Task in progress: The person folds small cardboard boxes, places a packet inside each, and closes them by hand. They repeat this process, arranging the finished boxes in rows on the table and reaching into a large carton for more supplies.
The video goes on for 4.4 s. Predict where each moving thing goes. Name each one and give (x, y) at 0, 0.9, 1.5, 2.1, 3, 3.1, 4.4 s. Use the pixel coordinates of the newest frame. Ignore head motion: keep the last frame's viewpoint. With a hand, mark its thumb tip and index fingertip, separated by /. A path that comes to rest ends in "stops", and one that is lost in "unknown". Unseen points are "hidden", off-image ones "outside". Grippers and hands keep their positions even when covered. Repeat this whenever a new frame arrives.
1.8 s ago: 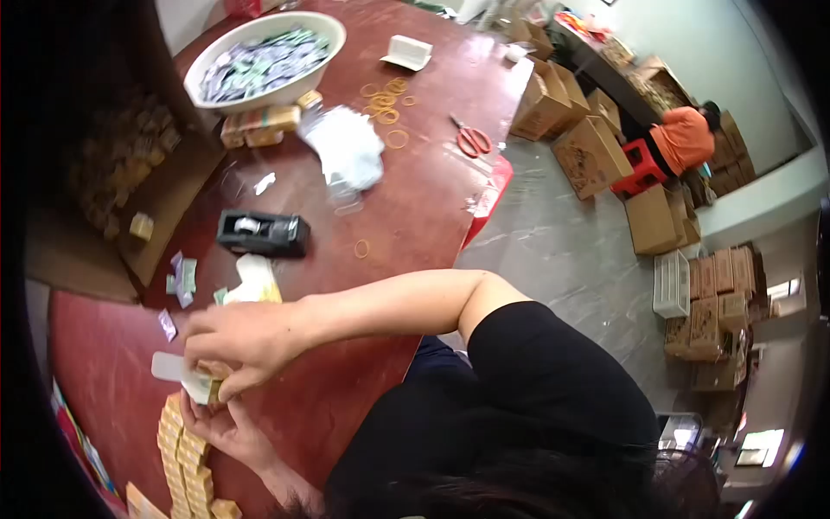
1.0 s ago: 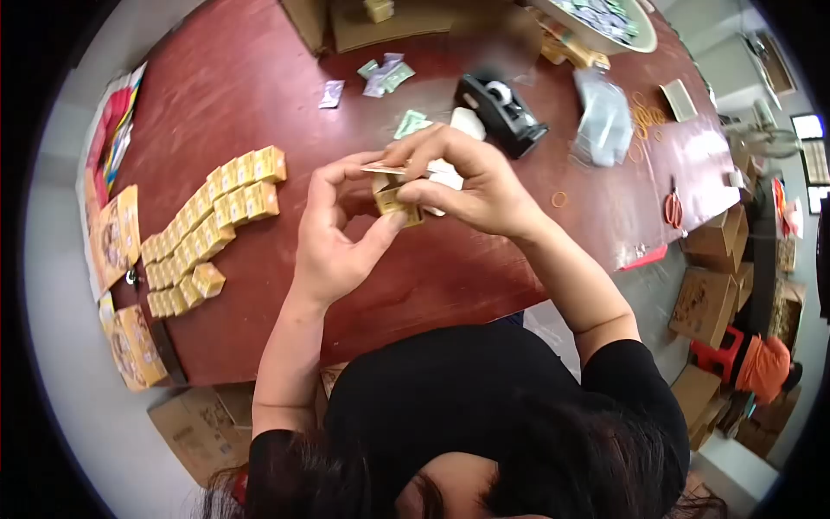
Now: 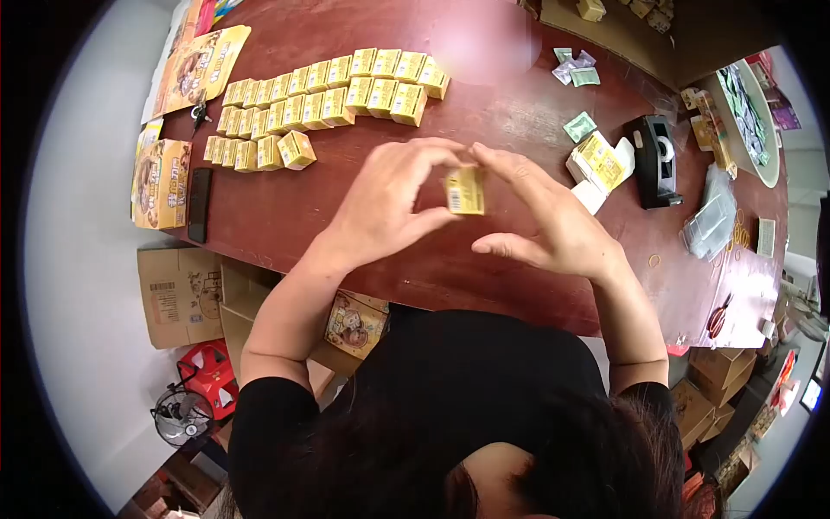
small yellow cardboard box: (466, 191) (311, 149) stops
small yellow cardboard box: (597, 161) (601, 180) (614, 196) (605, 195) (566, 144) (534, 132) (603, 200)
left hand: (451, 214)/(453, 163) (573, 170)/(601, 164) (582, 220)/(595, 153) (582, 207)/(571, 154) (550, 156)/(539, 115) (524, 136)/(512, 96) (558, 205)/(563, 165)
right hand: (482, 242)/(482, 151) (577, 221)/(622, 155) (590, 240)/(620, 161) (602, 202)/(610, 178) (585, 140)/(594, 110) (583, 129)/(599, 102) (588, 225)/(591, 186)

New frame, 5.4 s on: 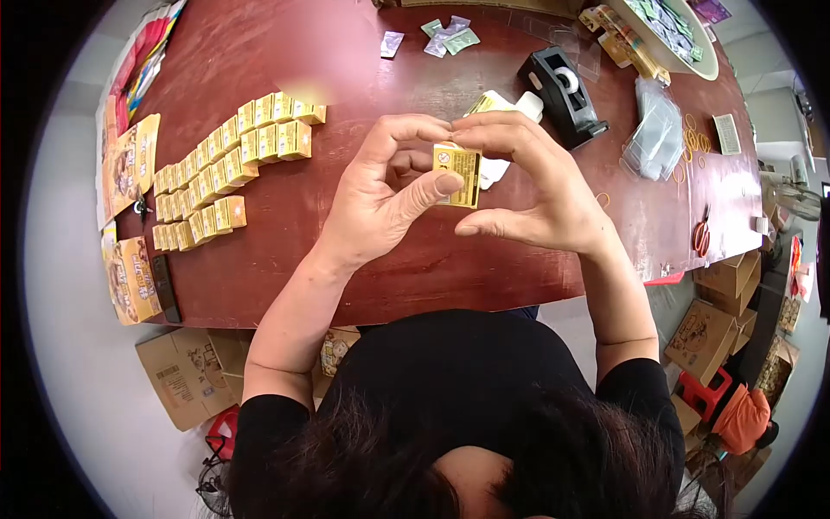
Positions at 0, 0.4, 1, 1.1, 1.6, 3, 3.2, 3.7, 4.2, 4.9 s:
small yellow cardboard box: (456, 175) (341, 186) (252, 203) stops
small yellow cardboard box: (493, 109) (493, 109) (429, 146) (424, 161) (442, 176) (418, 134) (384, 111) (374, 114) (402, 136) (413, 157)
small green packet: (462, 42) (462, 42) (462, 42) (462, 42) (462, 42) (462, 42) (453, 42) (388, 82) (390, 129) hidden
left hand: (457, 186)/(441, 130) (335, 208)/(319, 162) (339, 181)/(370, 124) (379, 174)/(431, 127) (449, 216)/(416, 110) (420, 149)/(397, 110) (396, 121)/(373, 82) (364, 118)/(349, 95) (402, 169)/(378, 109) (413, 180)/(390, 128)
right hand: (460, 215)/(459, 141) (420, 230)/(422, 112) (435, 189)/(441, 106) (434, 211)/(435, 120) (456, 224)/(457, 125) (422, 128)/(422, 112) (441, 46)/(457, 20) (408, 87)/(395, 70) (389, 182)/(405, 127) (412, 172)/(440, 149)

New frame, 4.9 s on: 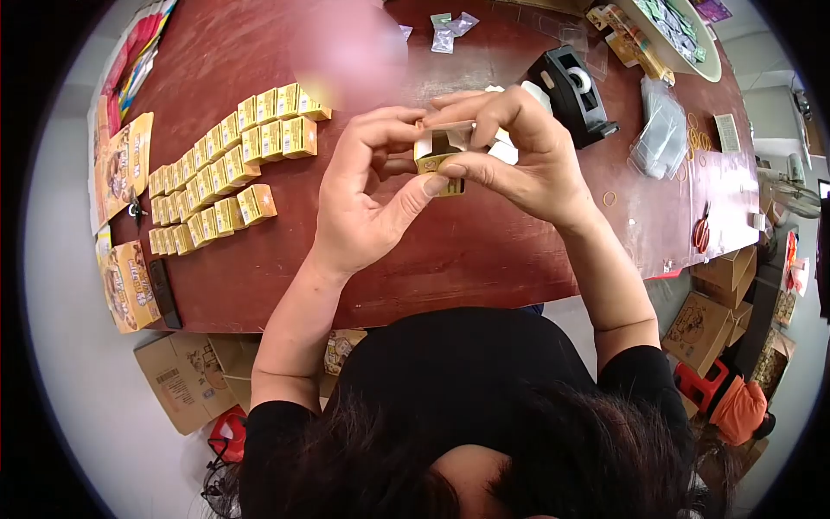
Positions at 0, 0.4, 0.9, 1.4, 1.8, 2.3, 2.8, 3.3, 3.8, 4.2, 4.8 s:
small yellow cardboard box: (441, 161) (452, 157) (426, 185) (275, 184) stops
small yellow cardboard box: (509, 109) (509, 109) (509, 109) (503, 119) (446, 187) (474, 212) (471, 204) (468, 177) (464, 159) (437, 132) (395, 122)
left hand: (442, 184)/(418, 130) (451, 185)/(411, 112) (441, 238)/(414, 153) (283, 201)/(253, 165) (417, 216)/(461, 137) (462, 239)/(429, 139) (456, 218)/(463, 171) (454, 197)/(436, 147) (451, 174)/(431, 122) (432, 155)/(420, 124) (402, 144)/(378, 100)
right hand: (442, 177)/(470, 153) (445, 131)/(444, 107) (444, 239)/(433, 147) (492, 141)/(514, 85) (455, 233)/(458, 135) (478, 263)/(480, 139) (487, 219)/(472, 170) (468, 191)/(473, 144) (471, 174)/(470, 139) (451, 144)/(450, 128) (402, 128)/(400, 110)

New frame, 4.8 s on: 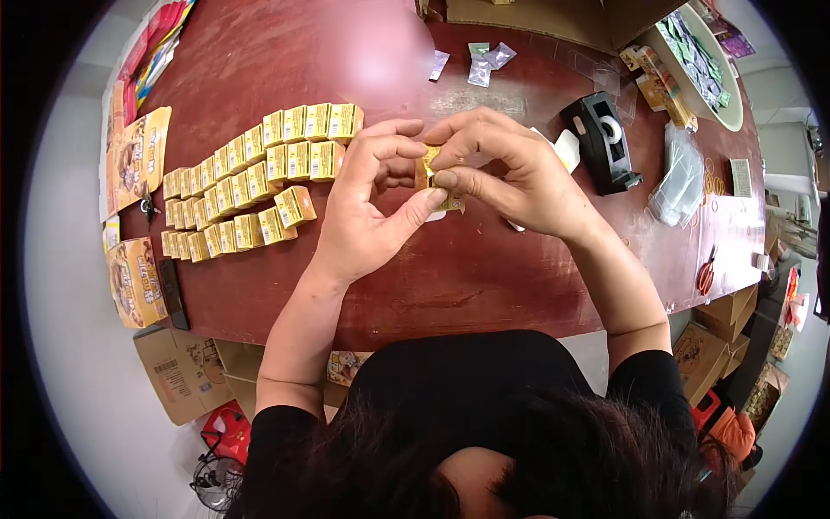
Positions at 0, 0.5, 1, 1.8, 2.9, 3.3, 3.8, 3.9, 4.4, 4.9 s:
small yellow cardboard box: (441, 180) (437, 187) (440, 201) (445, 198) (400, 151) (440, 179) (464, 225) (464, 226) (472, 212) (453, 228)
small purple packet: (499, 56) (499, 56) (499, 56) (499, 56) (465, 69) (452, 192) hidden hidden hidden hidden
left hand: (442, 198)/(421, 149) (436, 204)/(410, 128) (439, 210)/(422, 145) (443, 204)/(432, 150) (405, 171)/(382, 131) (452, 208)/(423, 154) (466, 243)/(460, 194) (469, 250)/(463, 202) (476, 240)/(444, 159) (460, 277)/(445, 202)
right hand: (445, 184)/(444, 164) (452, 153)/(453, 144) (458, 193)/(452, 162) (473, 191)/(475, 179) (477, 89)/(485, 85) (460, 215)/(457, 178) (485, 244)/(478, 190) (481, 242)/(477, 199) (472, 220)/(479, 189) (466, 269)/(465, 202)

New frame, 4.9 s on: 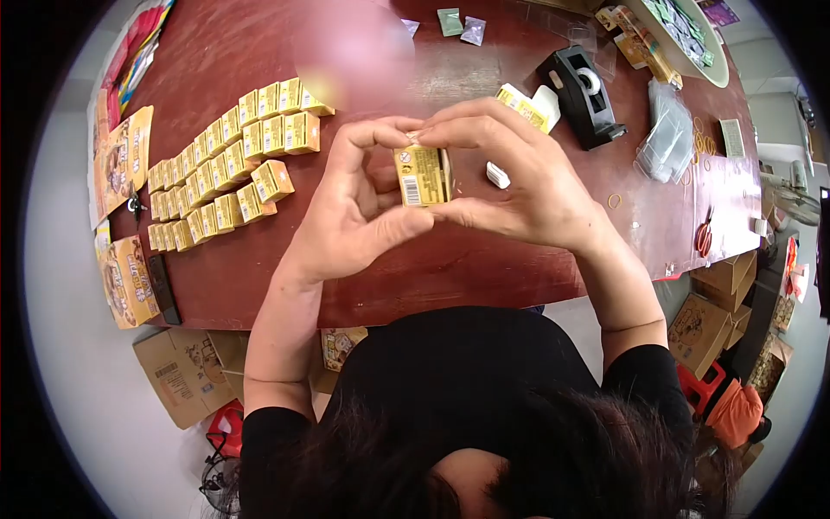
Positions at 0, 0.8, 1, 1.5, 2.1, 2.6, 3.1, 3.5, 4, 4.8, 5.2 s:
small yellow cardboard box: (423, 175) (293, 176) stops
small yellow cardboard box: (523, 106) (442, 163) (446, 197) (472, 192) (466, 168) (458, 156) (406, 100) (400, 90) (385, 130) (436, 158) (442, 164)
small purple packet: (473, 30) (473, 30) (473, 30) (473, 30) (473, 30) (473, 30) (466, 31) (469, 35) (403, 96) hidden hidden
left hand: (427, 216)/(406, 140) (333, 222)/(362, 129) (422, 205)/(457, 133) (457, 226)/(436, 123) (451, 185)/(430, 143) (449, 167)/(429, 119) (388, 105)/(369, 95) (390, 109)/(376, 69) (396, 155)/(367, 113) (439, 189)/(428, 139) (446, 197)/(435, 142)
right hand: (436, 212)/(426, 137) (452, 218)/(462, 105) (463, 253)/(469, 132) (481, 246)/(480, 136) (486, 178)/(487, 140) (470, 153)/(465, 137) (470, 38)/(471, 32) (474, 47)/(480, 47) (440, 99)/(444, 95) (465, 180)/(468, 116) (465, 194)/(456, 133)

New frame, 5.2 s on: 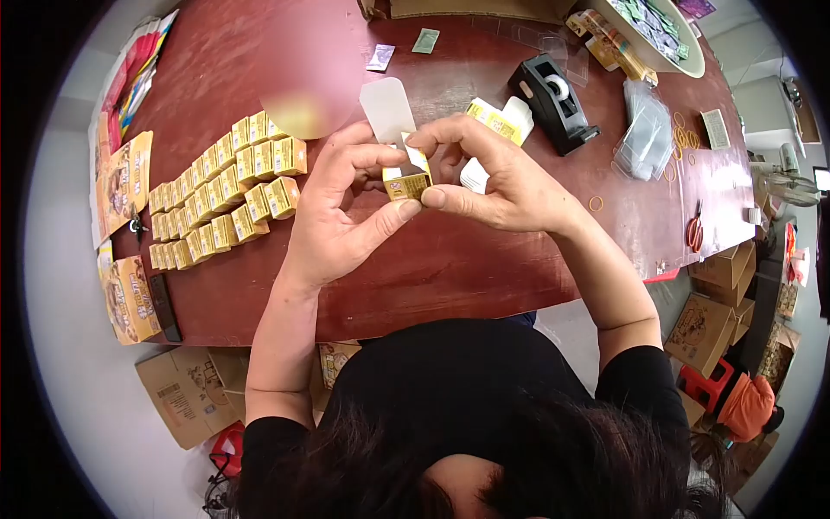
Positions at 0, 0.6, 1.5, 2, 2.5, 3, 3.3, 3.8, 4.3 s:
small yellow cardboard box: (406, 175) (420, 176) (346, 198) stops
clear plastic sheet: hidden hidden (542, 52) (601, 31) (580, 8) outside stops
clear plastic sheet: hidden hidden hidden (534, 31) (534, 31) (554, 35) (532, 50) (519, 51) (531, 55)
large brown cardboard carton: (469, 8) (469, 8) (469, 8) (469, 8) outside outside outside stops
black tape dispenser: (554, 103) (554, 103) (554, 103) (554, 103) (554, 103) (554, 103) (554, 103) (536, 106) (540, 102)
left hand: (412, 206)/(398, 156) (425, 203)/(389, 129) (342, 204)/(336, 180) (352, 148)/(325, 102) outside outside outside outside outside
right hand: (428, 201)/(417, 146) (423, 183)/(425, 160) (542, 45)/(556, 34) (631, 12)/(622, 12) (606, 27)/(599, 32) (552, 61)/(556, 61) (533, 43)/(552, 27) (538, 62)/(555, 60) (514, 47)/(549, 49)

